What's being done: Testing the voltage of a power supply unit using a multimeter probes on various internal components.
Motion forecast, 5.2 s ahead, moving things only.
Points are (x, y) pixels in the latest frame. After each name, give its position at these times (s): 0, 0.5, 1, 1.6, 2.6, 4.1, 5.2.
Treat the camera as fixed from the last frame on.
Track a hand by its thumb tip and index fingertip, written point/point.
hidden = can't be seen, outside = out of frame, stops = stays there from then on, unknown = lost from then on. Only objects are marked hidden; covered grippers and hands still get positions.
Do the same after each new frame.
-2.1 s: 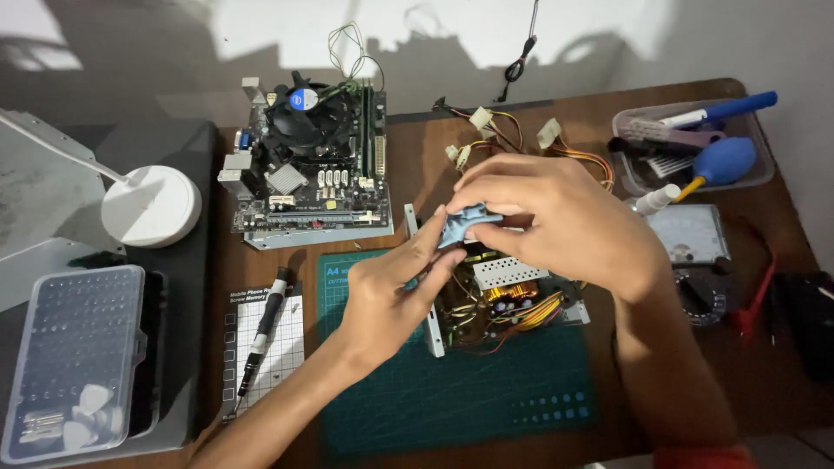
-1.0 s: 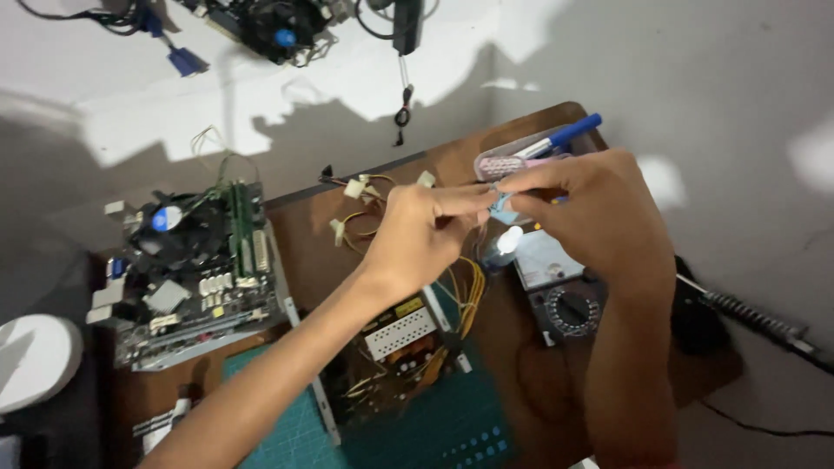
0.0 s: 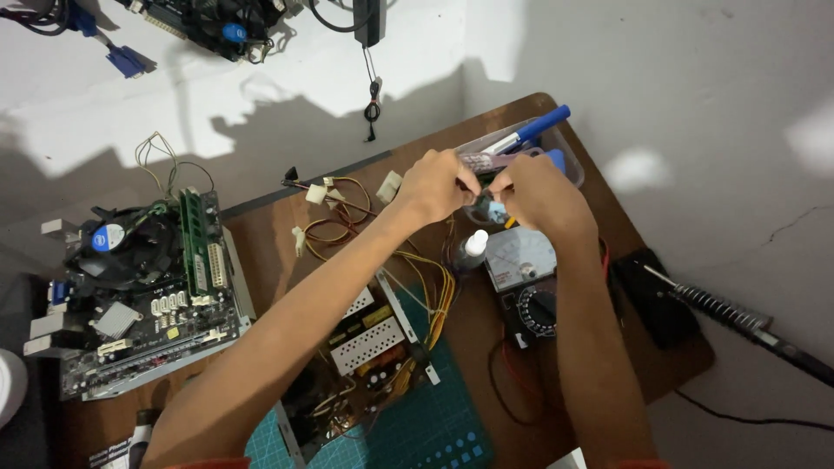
light blue cloth: (491, 208) (483, 200) (478, 196) (471, 192) stops
red multimeter probe: hidden hidden hidden hidden hidden (574, 202) (563, 185)
analog multimeter: (529, 284) (529, 284) (529, 284) (529, 284) (529, 284) (533, 288) (548, 278)
left hand: (474, 193)/(484, 193) (455, 187)/(471, 184) (523, 202)/(532, 199) (548, 219)/(559, 226) (527, 219)/(538, 211) (533, 190)/(540, 186) (516, 188)/(528, 194)
right hand: (504, 197)/(493, 200) (514, 187)/(505, 186) (556, 206)/(544, 207) (589, 226)/(581, 220) (589, 207)/(570, 201) (487, 265)/(544, 237) (502, 266)/(555, 221)

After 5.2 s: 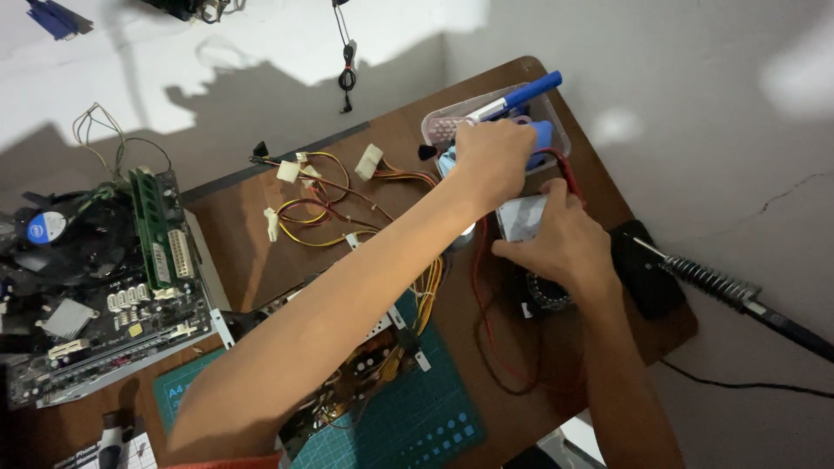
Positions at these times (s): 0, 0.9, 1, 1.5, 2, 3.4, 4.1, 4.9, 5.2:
red multimeter probe: (554, 155) (560, 156) (557, 159) (528, 174) (579, 134) (270, 312) (281, 272) (324, 307) (321, 307)
black multimeter probe: hidden hidden hidden hidden (569, 128) (261, 319) (266, 317) (294, 323) (295, 321)
left hand: (504, 160)/(517, 166) (528, 172)/(530, 177) (523, 171)/(525, 173) (519, 217)/(510, 219) (538, 173)/(468, 212) (285, 332)/(288, 311) (281, 335)/(279, 358) (286, 345)/(286, 381) (285, 352)/(283, 383)
right hand: (491, 244)/(546, 195) (489, 242)/(545, 197) (512, 226)/(543, 194) (547, 146)/(524, 161) (572, 172)/(556, 190) (302, 372)/(330, 384) (295, 327)/(298, 323) (340, 307)/(321, 305) (340, 312)/(321, 302)

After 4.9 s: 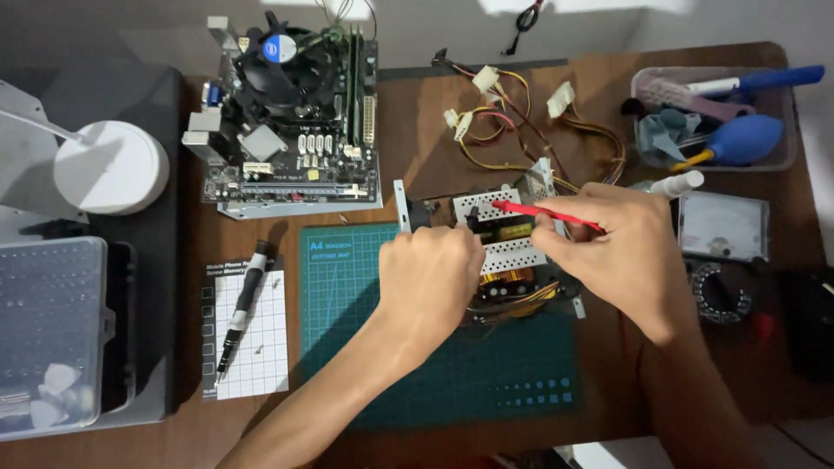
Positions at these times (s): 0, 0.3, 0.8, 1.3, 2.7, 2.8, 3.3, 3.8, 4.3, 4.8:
red multimeter probe: (537, 212) (529, 213) (521, 215) (521, 219) (544, 216) (550, 217) (546, 218) (540, 218) (527, 216) (526, 228)
black multimeter probe: (473, 223) (474, 222) (473, 223) (474, 226) (488, 228) (490, 229) (489, 229) (490, 229) (480, 231) (480, 232)
left hand: (455, 242)/(449, 274) (449, 248)/(445, 274) (459, 246)/(453, 257) (459, 247)/(453, 256) (476, 255)/(473, 243) (480, 255)/(476, 243) (476, 246)/(467, 251) (472, 246)/(468, 256) (467, 261)/(459, 257) (469, 268)/(460, 268)
right hand: (553, 219)/(535, 209) (549, 224)/(530, 208) (534, 221)/(522, 211) (534, 220)/(527, 222) (558, 213)/(549, 219) (562, 212)/(555, 222) (555, 215)/(554, 221) (554, 216)/(553, 224) (544, 224)/(533, 220) (543, 230)/(530, 229)

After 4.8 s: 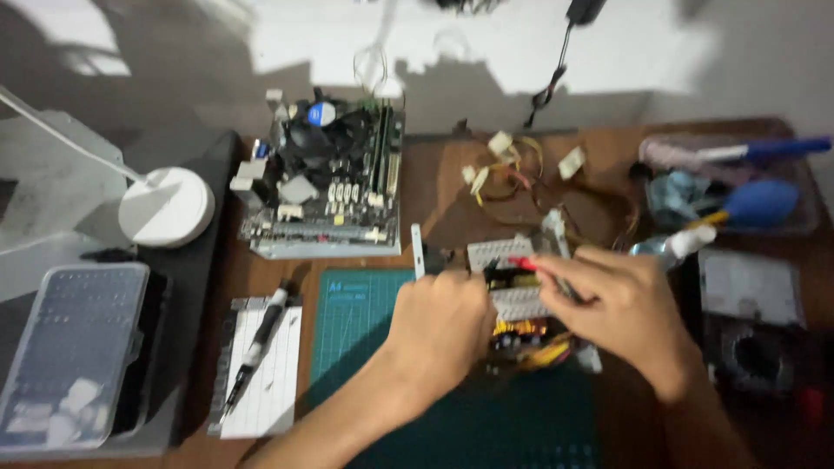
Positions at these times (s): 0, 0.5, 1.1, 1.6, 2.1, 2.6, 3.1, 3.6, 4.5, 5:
red multimeter probe: (532, 266) (532, 263) (528, 261) (526, 262) (530, 258) (523, 258) (522, 257) (522, 259) (548, 263) (560, 262)
left hand: (478, 308)/(470, 308) (468, 300)/(465, 312) (466, 303)/(462, 316) (470, 303)/(463, 316) (469, 298)/(464, 315) (466, 303)/(463, 310) (462, 306)/(463, 311) (476, 290)/(466, 311) (498, 294)/(467, 310) (504, 294)/(474, 290)
right hand: (548, 268)/(536, 266) (547, 265)/(534, 257) (552, 260)/(538, 258) (551, 263)/(538, 261) (557, 259)/(548, 256) (547, 267)/(534, 260) (544, 267)/(531, 258) (545, 269)/(526, 256) (556, 266)/(547, 251) (558, 279)/(550, 253)

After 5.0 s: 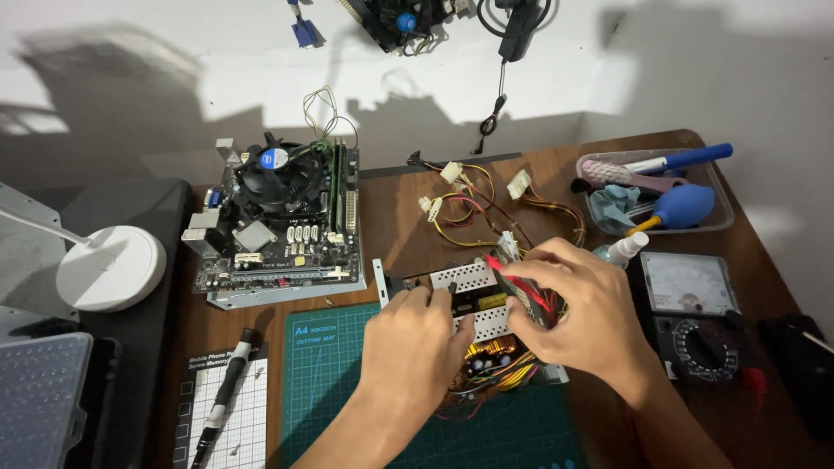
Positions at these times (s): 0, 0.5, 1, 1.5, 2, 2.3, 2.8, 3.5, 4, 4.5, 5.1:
black multimeter probe: (452, 293) (451, 299) (450, 304) stops
analog multimeter: (693, 318) (693, 318) (693, 318) (703, 303) (675, 310) (672, 314) (662, 322) (662, 327) (662, 335) (664, 338) (659, 332)
small clear spray bottle: (616, 254) (616, 254) (616, 254) (616, 254) (616, 254) (616, 254) (616, 254) (616, 254) (616, 254) (609, 229) (601, 230)
left hand: (469, 320)/(439, 319) (489, 312)/(486, 273) (564, 313)/(585, 267) (661, 349)/(681, 354) (673, 322)/(685, 293) (656, 336)/(669, 310) (624, 363)/(650, 341) (666, 316)/(666, 340) (621, 297)/(626, 307) (610, 319)/(615, 321) (642, 375)/(641, 349)
right hand: (514, 299)/(503, 275) (528, 287)/(518, 259) (588, 255)/(585, 244) (745, 238)/(741, 225) (708, 266)/(715, 250) (695, 271)/(701, 252) (672, 283)/(680, 260) (660, 286)/(673, 263) (622, 284)/(635, 234) (602, 240)/(619, 232) (655, 276)/(684, 272)

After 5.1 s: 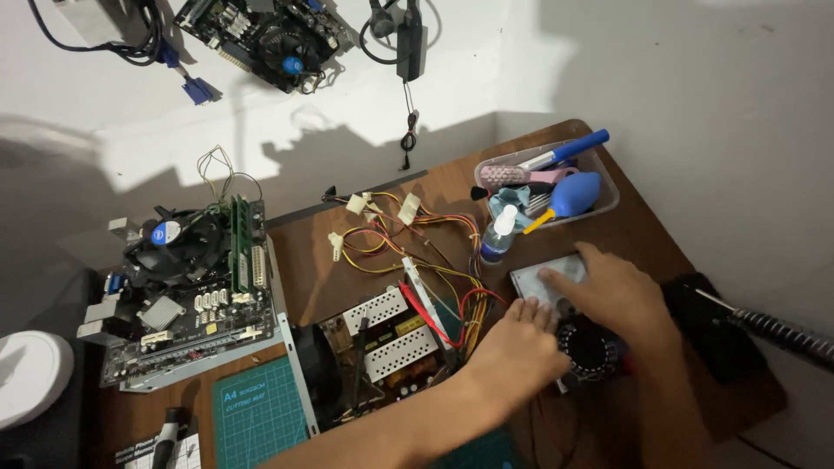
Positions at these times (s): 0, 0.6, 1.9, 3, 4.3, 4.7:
red multimeter probe: (421, 309) (421, 309) (407, 310) (391, 297) (385, 312) (385, 310)
black multimeter probe: (361, 344) (361, 344) (345, 343) (345, 317) (358, 331) (355, 333)
analog multimeter: (567, 319) (545, 322) (511, 339) stops
left hand: (556, 365)/(556, 338) (506, 370)/(531, 356) (351, 340)/(328, 353) (336, 328)/(330, 376) (324, 369)/(342, 333) (334, 375)/(343, 386)
right hand: (542, 273)/(574, 261) (518, 275)/(553, 261) (405, 334)/(438, 329) (374, 310)/(368, 306) (387, 320)/(414, 333) (388, 316)/(389, 325)

